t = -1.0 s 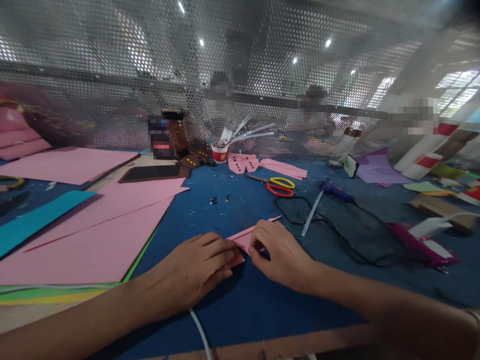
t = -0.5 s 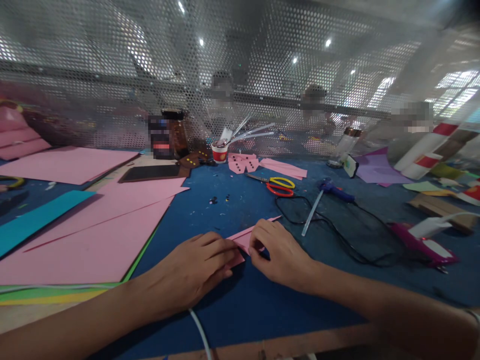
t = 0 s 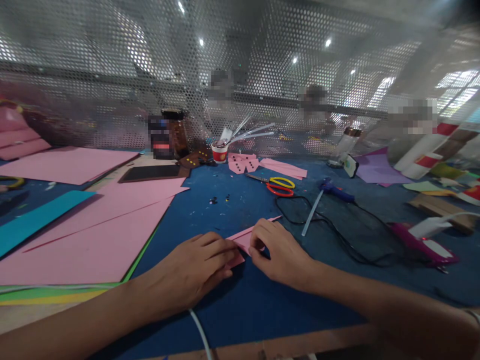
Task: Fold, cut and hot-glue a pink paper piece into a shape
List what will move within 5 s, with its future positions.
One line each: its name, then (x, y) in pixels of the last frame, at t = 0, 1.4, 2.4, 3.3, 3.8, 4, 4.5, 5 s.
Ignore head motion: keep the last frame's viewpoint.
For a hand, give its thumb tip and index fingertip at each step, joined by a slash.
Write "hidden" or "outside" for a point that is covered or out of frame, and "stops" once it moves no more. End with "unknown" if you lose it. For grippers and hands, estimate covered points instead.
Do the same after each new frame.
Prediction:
right hand: (256, 246)/(257, 249) (256, 248)/(255, 251) (253, 248)/(256, 251) (261, 243)/(252, 247) (259, 254)/(252, 256) (257, 259)/(252, 257) (260, 264)/(252, 260) (260, 261)/(251, 257)

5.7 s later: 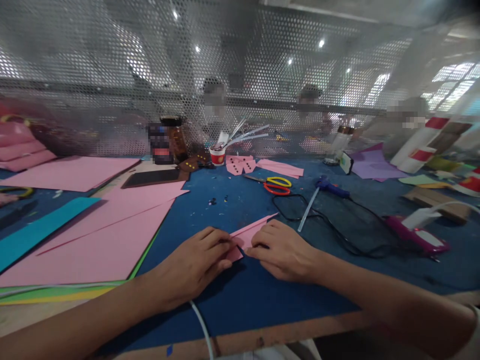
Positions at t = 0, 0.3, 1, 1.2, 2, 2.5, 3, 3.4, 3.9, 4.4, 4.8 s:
right hand: (259, 256)/(250, 257) (259, 258)/(252, 258) (259, 249)/(249, 253) (257, 250)/(244, 249) (254, 250)/(238, 245) (261, 253)/(252, 256) (261, 254)/(247, 252) (259, 257)/(249, 257) (262, 258)/(249, 256) (261, 259)/(248, 254) (262, 251)/(248, 248)

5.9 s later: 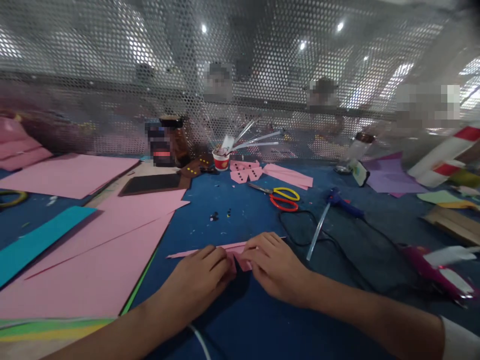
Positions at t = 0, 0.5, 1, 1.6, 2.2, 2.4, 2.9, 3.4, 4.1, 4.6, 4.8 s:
folded pink paper piece: (233, 251) (235, 249) (234, 246) (234, 243) (234, 243) (234, 243) (233, 243) (234, 244) (236, 258) (239, 260) (241, 259)
left hand: (231, 269)/(230, 272) (230, 268)/(233, 270) (224, 264)/(228, 267) (227, 263)/(231, 264) (224, 258)/(230, 259) (224, 259)/(230, 259) (232, 260)/(231, 262) (228, 261)/(231, 262) (219, 265)/(225, 265) (219, 262)/(229, 258) (222, 258)/(232, 258)
right hand: (254, 262)/(245, 261) (257, 243)/(251, 240) (254, 254)/(245, 251) (254, 243)/(247, 240) (247, 259)/(238, 257) (245, 259)/(236, 253) (246, 257)/(237, 252) (251, 248)/(243, 245) (253, 248)/(249, 247) (251, 250)/(245, 238) (253, 246)/(246, 241)

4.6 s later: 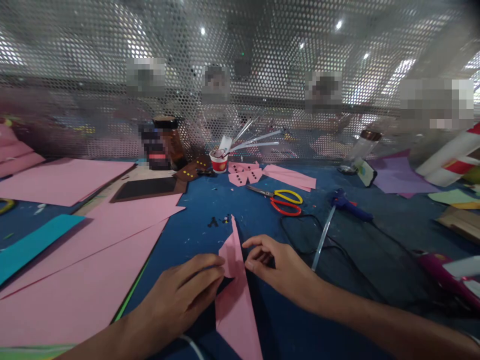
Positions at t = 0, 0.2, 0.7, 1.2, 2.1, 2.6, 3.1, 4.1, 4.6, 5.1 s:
left hand: (214, 278)/(225, 273) (218, 273)/(229, 272) (220, 269)/(228, 271) stops
right hand: (250, 262)/(243, 249) (253, 258)/(245, 251) (248, 269)/(242, 270) (248, 269)/(243, 269) (237, 272)/(241, 269) stops

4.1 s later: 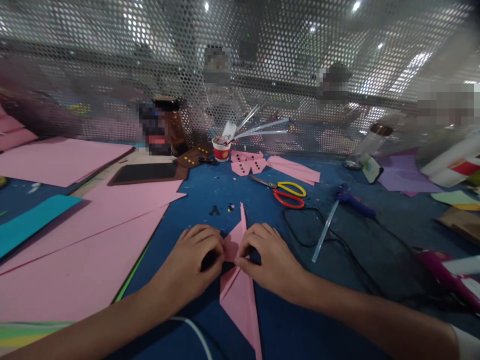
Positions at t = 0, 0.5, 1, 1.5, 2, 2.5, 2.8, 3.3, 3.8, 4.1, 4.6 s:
left hand: (221, 252)/(221, 259) (221, 253)/(220, 260) (220, 253)/(220, 260) (220, 254)/(220, 260) (220, 253)/(222, 259) (224, 254)/(227, 257) (227, 263)/(236, 264) (224, 274)/(233, 265) (221, 271)/(230, 267) (217, 269)/(229, 267) (208, 264)/(223, 268)

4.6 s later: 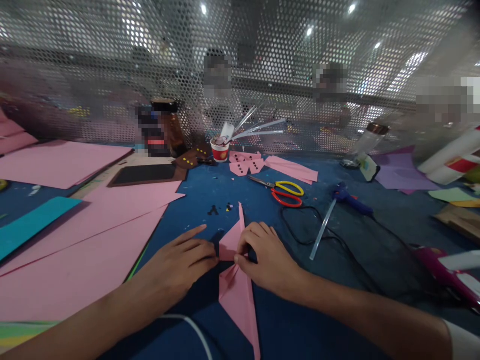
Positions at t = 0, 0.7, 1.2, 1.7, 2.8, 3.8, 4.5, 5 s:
left hand: (206, 264)/(222, 267) (207, 262)/(225, 262) (203, 275)/(231, 273) (209, 277)/(231, 274) (204, 279)/(231, 272) (203, 280)/(232, 272) (207, 272)/(233, 270) (202, 250)/(223, 251)
right hand: (240, 257)/(243, 254) (242, 257)/(242, 255) (241, 255)/(243, 255) (244, 257)/(242, 254) (245, 256)/(242, 254) (244, 255)/(241, 254) (249, 241)/(245, 240) (252, 239)/(249, 238)

